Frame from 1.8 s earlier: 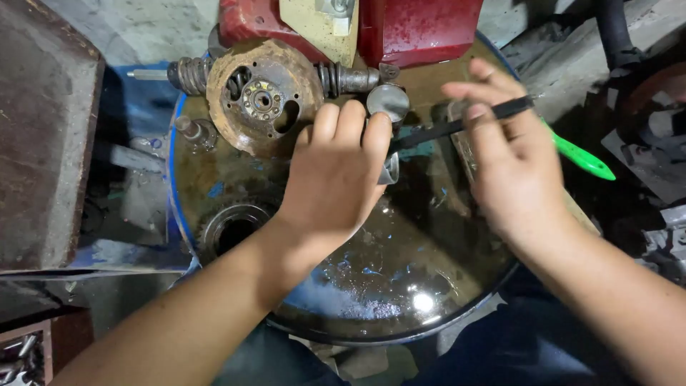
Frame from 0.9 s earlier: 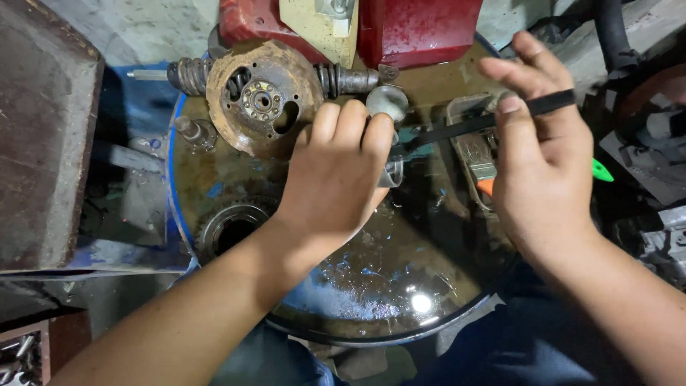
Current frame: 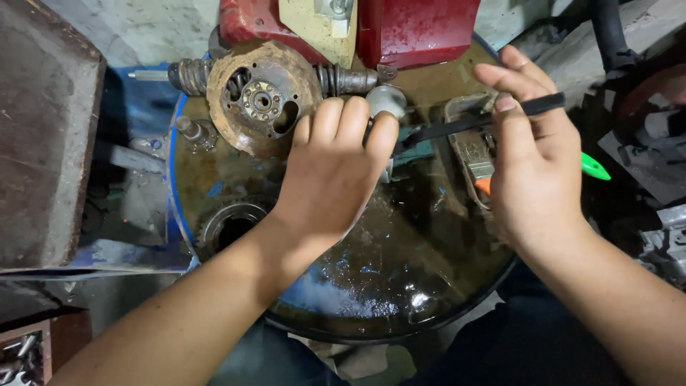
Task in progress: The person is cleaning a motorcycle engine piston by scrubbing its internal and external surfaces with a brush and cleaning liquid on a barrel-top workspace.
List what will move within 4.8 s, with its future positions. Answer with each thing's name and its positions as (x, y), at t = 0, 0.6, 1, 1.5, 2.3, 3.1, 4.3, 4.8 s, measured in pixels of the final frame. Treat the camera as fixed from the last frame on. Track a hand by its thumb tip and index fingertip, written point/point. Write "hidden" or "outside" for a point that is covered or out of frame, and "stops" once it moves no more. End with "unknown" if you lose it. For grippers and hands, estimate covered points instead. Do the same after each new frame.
silver metal piston: (383, 163) (378, 161) (376, 158) (372, 157) (371, 156) (370, 148) (363, 132) (372, 135)
black long-handled wire brush: (466, 123) (422, 142) (418, 143) (418, 144) (413, 151) (423, 150) (442, 138) (434, 145)
left hand: (369, 126)/(374, 133) (375, 146)/(382, 140) (371, 149)/(380, 145) (366, 152)/(375, 140) (367, 146)/(376, 144) (373, 157)/(395, 126) (365, 125)/(391, 106) (372, 137)/(401, 119)
right hand: (506, 101)/(481, 77) (457, 127)/(431, 108) (448, 127)/(421, 111) (454, 131)/(424, 119) (447, 138)/(415, 124) (457, 143)/(431, 126) (476, 134)/(447, 124) (469, 139)/(432, 130)

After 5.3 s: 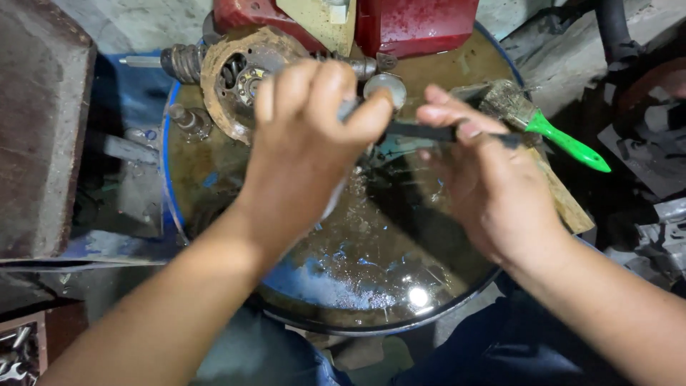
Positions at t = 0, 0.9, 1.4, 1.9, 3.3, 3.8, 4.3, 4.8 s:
silver metal piston: (346, 113) (345, 89) (359, 85) (353, 111) (345, 161) (362, 165) (365, 182) (393, 226)
black long-handled wire brush: (429, 132) (441, 100) (449, 98) (467, 110) (532, 170) (524, 170) (532, 172) (540, 190)
left hand: (359, 119)/(382, 95) (331, 84)/(370, 70) (365, 71)/(389, 67) (330, 128)/(367, 80) (374, 194)/(369, 150) (394, 197)/(391, 151) (401, 217)/(389, 164) (409, 261)/(424, 202)
right hand: (463, 131)/(433, 120) (485, 96)/(459, 70) (493, 91)/(469, 74) (520, 99)/(488, 97) (653, 194)/(547, 170) (662, 200)/(558, 174) (675, 213)/(578, 177) outside/(592, 192)

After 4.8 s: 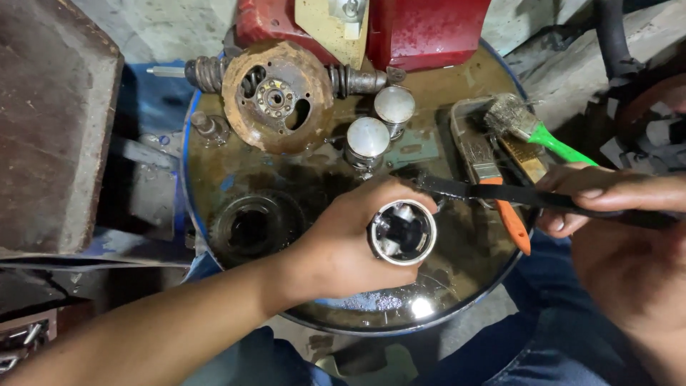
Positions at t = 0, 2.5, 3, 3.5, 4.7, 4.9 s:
silver metal piston: (402, 232) (417, 229) (419, 214) (415, 214) (411, 203) (413, 210)
black long-handled wire brush: (541, 199) hidden hidden (573, 208) (567, 194) (568, 183)
left hand: (416, 266)/(431, 209) (406, 248)/(445, 194) (428, 250)/(428, 167) (435, 254)/(431, 183) (429, 241)/(428, 177) (428, 246)/(433, 189)

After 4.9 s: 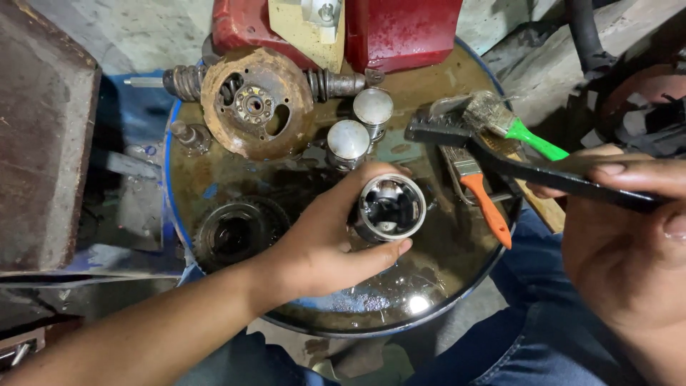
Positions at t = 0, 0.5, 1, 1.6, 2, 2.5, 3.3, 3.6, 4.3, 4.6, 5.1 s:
silver metal piston: (390, 208) (398, 215) (403, 228) (403, 249) (400, 243) (395, 242) (393, 239) (396, 245) (389, 240) (386, 244) (376, 238)
black long-handled wire brush: (536, 175) (543, 170) (560, 197) (518, 256) (511, 252) (481, 247) (494, 243) (506, 250) (504, 240) (495, 241) (446, 251)
left hand: (406, 244)/(409, 186) (415, 259)/(414, 190) (417, 276)/(420, 199) (429, 290)/(427, 215) (425, 282)/(424, 213) (420, 284)/(416, 235) (412, 280)/(410, 238) (409, 286)/(416, 219) (408, 282)/(416, 222) (406, 284)/(410, 234) (397, 283)/(401, 226)
right hand: (678, 222)/(609, 173) (659, 208)/(574, 179) (650, 165)/(675, 175) (620, 289)/(548, 255) (557, 270)/(506, 249) (525, 256)/(484, 248) (530, 265)/(486, 248) (523, 261)/(502, 246) (539, 257)/(494, 242) (526, 257)/(484, 241) (486, 264)/(448, 252)

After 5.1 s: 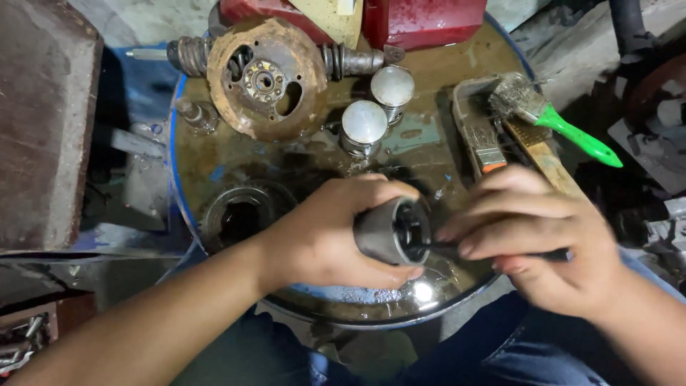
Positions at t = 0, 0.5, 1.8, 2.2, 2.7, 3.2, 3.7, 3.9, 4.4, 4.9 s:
silver metal piston: (393, 231) (398, 238) (385, 213) (391, 212) (400, 218) (410, 234) (412, 228) (399, 213) (354, 230) (316, 242)
black long-handled wire brush: (472, 248) (512, 241) (554, 185) (523, 221) (523, 217) (478, 256) (484, 255) (556, 153) (548, 161) (536, 174)
left hand: (415, 279)/(422, 219) (419, 280)/(422, 224) (401, 237)/(408, 189) (410, 235)/(414, 187) (421, 256)/(425, 201) (416, 267)/(430, 211) (417, 258)/(428, 217) (421, 252)/(414, 207) (382, 266)/(375, 214) (348, 278)/(343, 229)
right hand: (520, 265)/(472, 249) (556, 259)/(499, 241) (671, 228)/(616, 208) (643, 234)/(584, 212) (666, 247)/(601, 222) (512, 299)/(471, 275) (527, 302)/(487, 270) (666, 171)/(609, 174) (567, 174)/(560, 154) (532, 228)/(530, 180)

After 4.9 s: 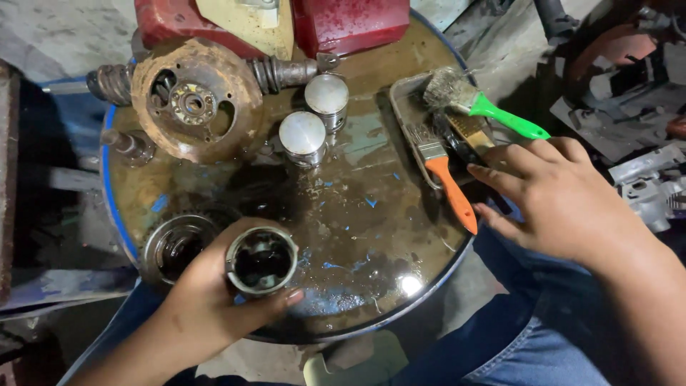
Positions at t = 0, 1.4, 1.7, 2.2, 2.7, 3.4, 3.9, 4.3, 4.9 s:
silver metal piston: (262, 261) (306, 241) (359, 210) (377, 213) (375, 211) (375, 213) (359, 197) (358, 192) (365, 195)
black long-handled wire brush: (472, 163) (480, 177) stops
orange-handled paintbrush: (439, 169) (522, 122) (524, 135) (497, 206) (490, 205) (465, 203) (516, 137) (487, 148) (487, 141)
left hand: (299, 293)/(289, 244) (333, 277)/(322, 219) (387, 249)/(375, 202) (400, 254)/(396, 192) (398, 256)/(396, 194) (396, 258)/(392, 191) (388, 234)/(379, 187) (385, 222)/(376, 183) (395, 228)/(388, 200)
right hand: (479, 215)/(473, 168) (609, 79)/(560, 100) (650, 94)/(580, 108) (647, 236)/(572, 195) (643, 257)/(572, 203) (559, 207)/(500, 181) (552, 115)/(535, 120) (491, 133)/(496, 146) (490, 125)/(492, 133)

